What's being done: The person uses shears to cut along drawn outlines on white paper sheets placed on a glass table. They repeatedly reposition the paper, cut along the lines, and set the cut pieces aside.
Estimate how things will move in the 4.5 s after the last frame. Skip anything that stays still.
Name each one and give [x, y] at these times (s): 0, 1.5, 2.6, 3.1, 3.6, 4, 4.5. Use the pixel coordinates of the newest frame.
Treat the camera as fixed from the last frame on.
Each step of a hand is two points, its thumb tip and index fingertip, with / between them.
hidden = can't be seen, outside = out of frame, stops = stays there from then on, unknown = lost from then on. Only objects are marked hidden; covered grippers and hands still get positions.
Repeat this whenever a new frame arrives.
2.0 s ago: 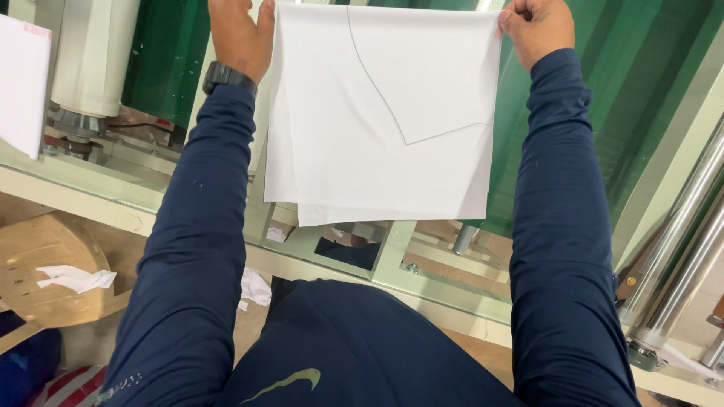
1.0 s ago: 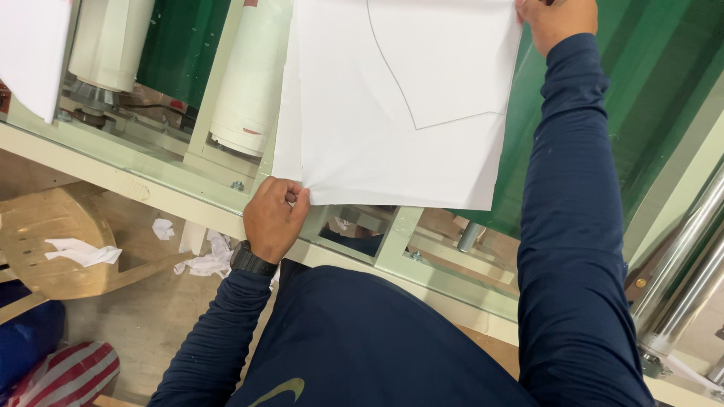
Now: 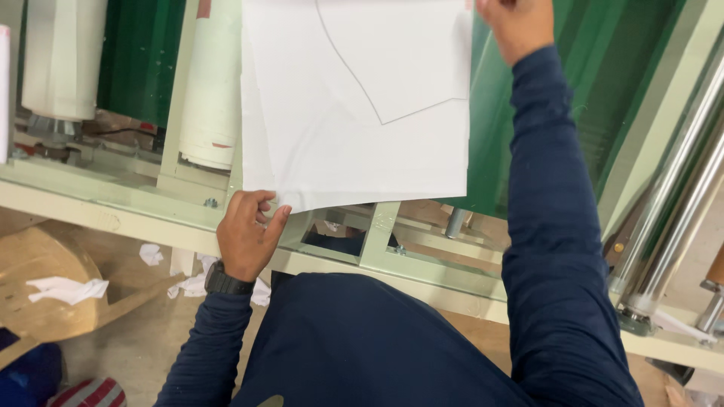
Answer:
white sheet with drawn outline: [356, 93] [350, 85] [348, 85] [348, 84] [350, 84] [348, 85] [343, 73]
left hand: [288, 207]/[270, 196] [235, 48]/[233, 35] [237, 46]/[235, 33] [237, 44]/[235, 31] [236, 45]/[235, 30] [239, 42]/[237, 23] [427, 102]/[449, 71]
right hand: [485, 16]/[500, 23] [463, 173]/[471, 174] [461, 177]/[469, 180] [461, 179]/[469, 182] [460, 180]/[467, 183] [461, 179]/[468, 182] [458, 174]/[466, 177]

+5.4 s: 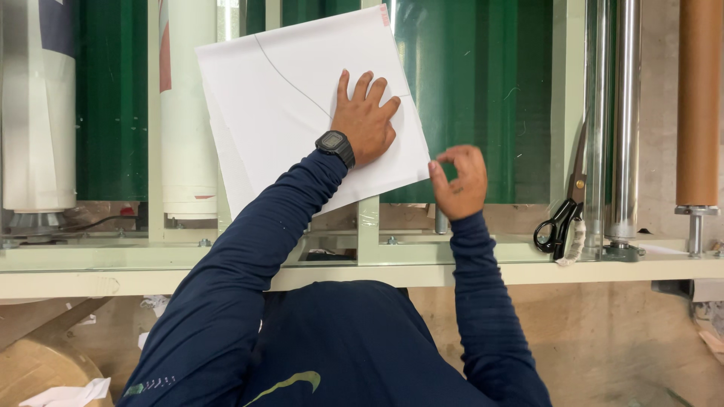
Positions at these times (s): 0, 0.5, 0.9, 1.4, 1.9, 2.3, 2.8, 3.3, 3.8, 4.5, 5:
black-handled shears: [576, 192] [576, 192] [576, 192] [576, 192] [576, 192] [576, 192] [576, 192] [576, 192] [580, 201] [616, 207] [551, 246]
left hand: [385, 126]/[394, 100] [386, 124]/[396, 97] [390, 130]/[400, 98] [334, 242]/[333, 202] [284, 207]/[266, 172] [308, 199]/[297, 168] [373, 120]/[380, 98] [376, 119]/[383, 99] [396, 141]/[402, 117] outside outside
right hand: [432, 162]/[440, 157] [424, 116]/[408, 91] [424, 115]/[407, 93] [421, 112]/[403, 89] [421, 111]/[402, 89] [419, 111]/[401, 90] [421, 114]/[413, 85] [427, 206]/[445, 170] [535, 239]/[542, 231] [575, 258]/[602, 260] [523, 295]/[521, 302]

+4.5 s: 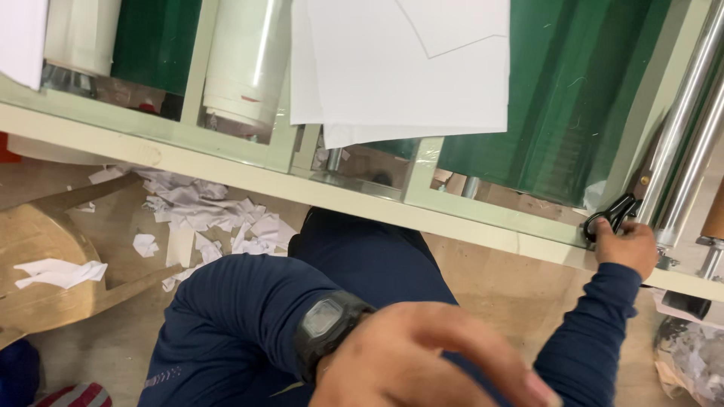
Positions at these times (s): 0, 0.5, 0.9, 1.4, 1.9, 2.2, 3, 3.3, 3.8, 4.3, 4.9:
black-handled shears: [640, 187] [575, 210] [472, 228] [487, 210] [478, 199] [477, 190] [470, 167] [469, 166] [467, 154] [463, 137] [468, 134]
left hand: outside [387, 304]/[392, 296] [357, 116]/[352, 111] [366, 119]/[361, 113] [368, 117]/[363, 113] [368, 119]/[363, 114] stops
right hand: [600, 223]/[624, 228] [553, 245]/[546, 253] [498, 263]/[479, 269] [508, 245]/[495, 253] [482, 228]/[491, 242] [486, 217]/[491, 233] [467, 195]/[476, 211] [466, 192]/[473, 207] [461, 182]/[470, 197] [463, 161]/[471, 185] [463, 163]/[478, 180]

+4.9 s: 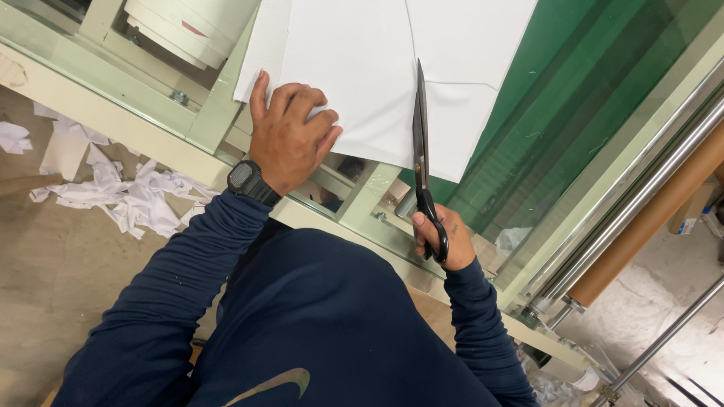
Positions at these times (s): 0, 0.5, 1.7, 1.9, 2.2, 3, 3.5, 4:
black-handled shears: [422, 165] [424, 164] [425, 141] [425, 139] [427, 141] [422, 115] [423, 97] [419, 94]
right hand: [415, 213]/[420, 229] [417, 211]/[423, 224] [424, 186]/[427, 204] [423, 186]/[431, 203] [427, 185]/[434, 202] [426, 160]/[437, 183] [437, 142]/[439, 164] [428, 138]/[434, 162]

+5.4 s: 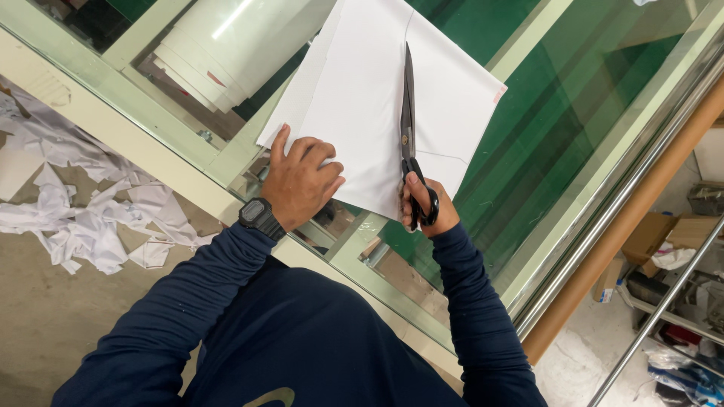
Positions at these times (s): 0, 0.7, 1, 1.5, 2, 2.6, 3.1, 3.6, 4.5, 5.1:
white sheet with drawn outline: [385, 111] [385, 111] [385, 111] [403, 102] [482, 154] stops
black-handled shears: [407, 140] [406, 123] [405, 121] [399, 123] [415, 155] [416, 167] [422, 152] [426, 147] [423, 139] [471, 263]
white sheet offcut: hidden hidden hidden hidden [348, 60] [325, 64] [316, 68] [310, 67] [203, 124] [112, 173]
left hand: [339, 181]/[337, 172] [343, 181]/[341, 170] [344, 180]/[341, 169] [324, 118]/[315, 123] [318, 35]/[311, 2] [411, 81]/[421, 62] [410, 78]/[418, 61] [412, 77]/[414, 67] unknown
right hand: [412, 173]/[407, 198] [410, 152]/[402, 182] [400, 153]/[399, 180] [407, 147]/[389, 177] [414, 189]/[392, 210] [413, 199]/[393, 218] [418, 185]/[398, 205] [417, 181]/[402, 204] [424, 175]/[400, 192] [433, 292]/[419, 281]

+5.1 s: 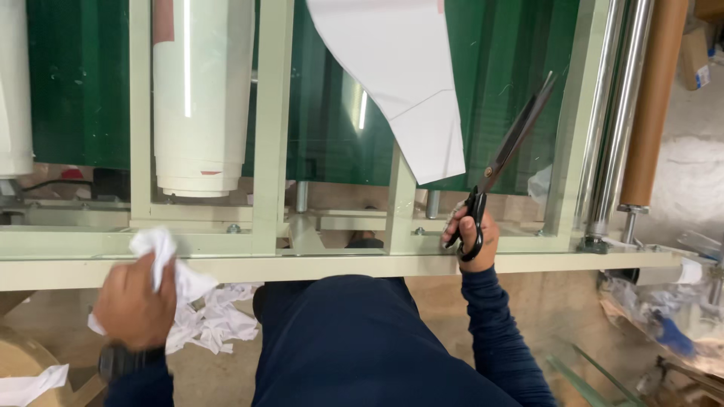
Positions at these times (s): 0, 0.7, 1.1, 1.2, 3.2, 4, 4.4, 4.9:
white sheet with drawn outline: [402, 70] [402, 70] [358, 72] [355, 71] outside outside [425, 39] [427, 38]
black-handled shears: [494, 170] [507, 222] [518, 222] [511, 218] [498, 175] [499, 178] [511, 177] [509, 171]
left hand: [171, 267]/[154, 263] [263, 89]/[265, 63] [268, 56]/[269, 11] [267, 60]/[266, 11] outside [460, 71]/[448, 31] [471, 118]/[461, 75] [370, 67]/[364, 27]
right hand: [468, 220]/[458, 217] [474, 273]/[457, 251] [481, 263]/[465, 244] [477, 260]/[460, 243] [476, 213]/[460, 207] [479, 220]/[461, 214] [490, 221]/[468, 211] [491, 218]/[469, 210]

